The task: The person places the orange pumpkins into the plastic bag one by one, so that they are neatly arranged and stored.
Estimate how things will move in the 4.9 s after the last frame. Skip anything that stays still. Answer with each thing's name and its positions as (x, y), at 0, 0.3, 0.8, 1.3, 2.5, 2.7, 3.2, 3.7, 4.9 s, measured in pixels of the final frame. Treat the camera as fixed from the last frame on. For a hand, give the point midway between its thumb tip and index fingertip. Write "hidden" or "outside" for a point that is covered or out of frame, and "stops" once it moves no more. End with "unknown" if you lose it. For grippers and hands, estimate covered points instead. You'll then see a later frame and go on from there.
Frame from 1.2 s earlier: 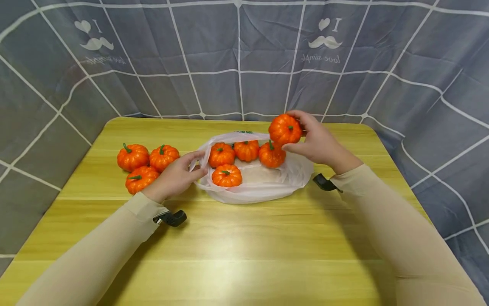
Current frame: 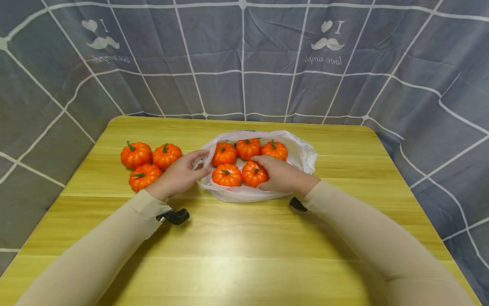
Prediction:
small orange pumpkin: (145, 178) (145, 178) (145, 178) (145, 178) (146, 180) (146, 179) (155, 170) (216, 159) (284, 162)
left hand: (207, 160) (207, 161) (202, 161) (172, 164) (148, 176) (148, 176) (159, 165) (217, 156) (284, 162)
right hand: (252, 173) (251, 174) (263, 156) (296, 159) (298, 165) stops

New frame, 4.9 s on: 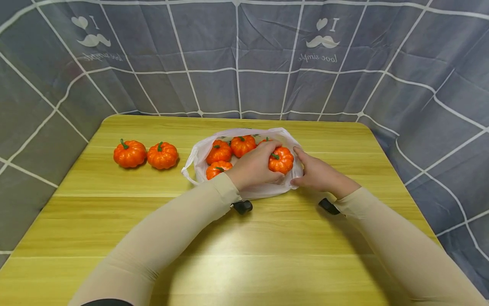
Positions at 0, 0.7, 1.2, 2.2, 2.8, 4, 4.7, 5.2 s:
small orange pumpkin: (280, 161) (279, 166) (279, 171) stops
left hand: (280, 160) (280, 165) (280, 168) (271, 170) (252, 149) (176, 141) (171, 144) (170, 145)

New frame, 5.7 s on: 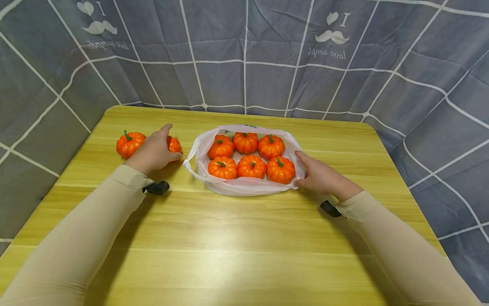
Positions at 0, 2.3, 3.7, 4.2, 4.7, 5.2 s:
small orange pumpkin: (172, 148) (189, 126) (225, 148) stops
left hand: (173, 138) (194, 119) (233, 144) (234, 145) (233, 144) (234, 148)

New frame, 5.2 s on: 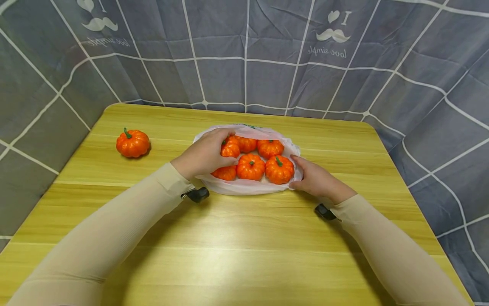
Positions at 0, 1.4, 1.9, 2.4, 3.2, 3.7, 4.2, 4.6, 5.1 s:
left hand: (234, 147) (237, 142) (237, 143) (237, 143) (234, 140) (222, 131) (214, 130) (210, 135) (210, 148)

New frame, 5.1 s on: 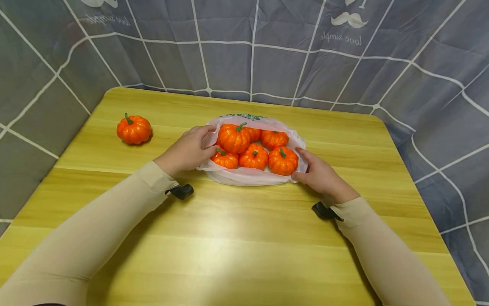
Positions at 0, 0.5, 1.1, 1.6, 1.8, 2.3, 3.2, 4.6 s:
small orange pumpkin: (134, 130) (134, 130) (134, 130) (139, 129) (140, 129) (197, 104) (273, 138) (262, 138)
left hand: (214, 137) (207, 132) (138, 108) (141, 121) (142, 123) (200, 101) (274, 139) (254, 130)
right hand: (291, 162) (292, 160) (297, 151) stops

